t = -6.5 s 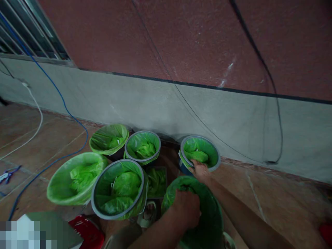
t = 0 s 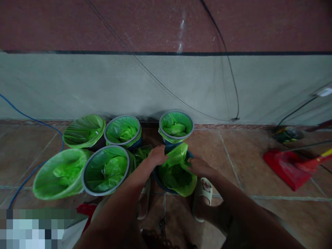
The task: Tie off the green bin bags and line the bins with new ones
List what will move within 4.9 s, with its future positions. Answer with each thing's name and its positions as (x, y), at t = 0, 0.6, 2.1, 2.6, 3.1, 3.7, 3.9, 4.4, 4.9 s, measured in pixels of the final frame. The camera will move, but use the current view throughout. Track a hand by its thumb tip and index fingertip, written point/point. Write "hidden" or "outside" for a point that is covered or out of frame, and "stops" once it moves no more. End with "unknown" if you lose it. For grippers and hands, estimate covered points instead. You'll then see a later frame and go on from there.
green drawstring bin bag: (177, 172) (179, 173) (182, 169) (182, 168) (183, 165) (180, 166) (180, 168) (179, 167) (181, 157)
left hand: (168, 156)/(165, 149) (179, 156)/(175, 158) unknown
right hand: (188, 168)/(189, 165) (190, 170)/(185, 169) (192, 157)/(192, 162) (191, 158)/(191, 162) (194, 152)/(193, 155) (177, 162)/(176, 159) (178, 164)/(178, 166) (178, 162)/(176, 163) (196, 139)/(193, 139)

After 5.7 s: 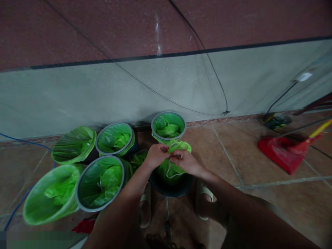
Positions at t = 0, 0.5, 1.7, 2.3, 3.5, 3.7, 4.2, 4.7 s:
green drawstring bin bag: (173, 165) (175, 169) (170, 171) (168, 166) (170, 174) (171, 175) (172, 174) (169, 177)
left hand: (171, 155)/(170, 151) (176, 162)/(177, 154) (169, 151)/(174, 149) (159, 141)/(164, 147) (172, 150)/(175, 156) (177, 154)/(180, 159) (180, 154)/(182, 161) (173, 156)/(176, 162)
right hand: (170, 159)/(170, 162) (171, 155)/(175, 160) (173, 141)/(172, 147) (182, 148)/(183, 146) (175, 156)/(181, 159) (174, 151)/(175, 153) (179, 143)/(182, 147) unknown

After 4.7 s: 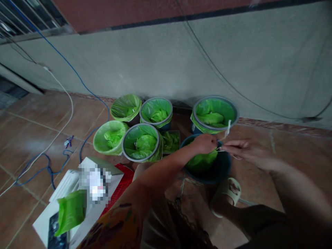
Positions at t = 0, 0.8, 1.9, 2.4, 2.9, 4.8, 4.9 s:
left hand: (215, 143)/(216, 149) (214, 140)/(211, 147) (215, 150)/(220, 153) (217, 140)/(220, 141) (223, 140)/(224, 142) (216, 143)/(216, 147) (216, 141)/(215, 145)

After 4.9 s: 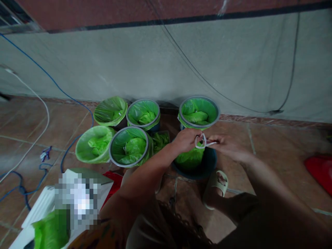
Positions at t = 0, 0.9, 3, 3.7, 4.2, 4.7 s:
green drawstring bin bag: (189, 156) (191, 154) (191, 153) (196, 155) (194, 153) (193, 153)
left hand: (201, 138)/(200, 143) (195, 136)/(195, 139) (194, 132)/(191, 139) (207, 142)/(203, 140) (205, 136)/(202, 142) (204, 134)/(201, 134)

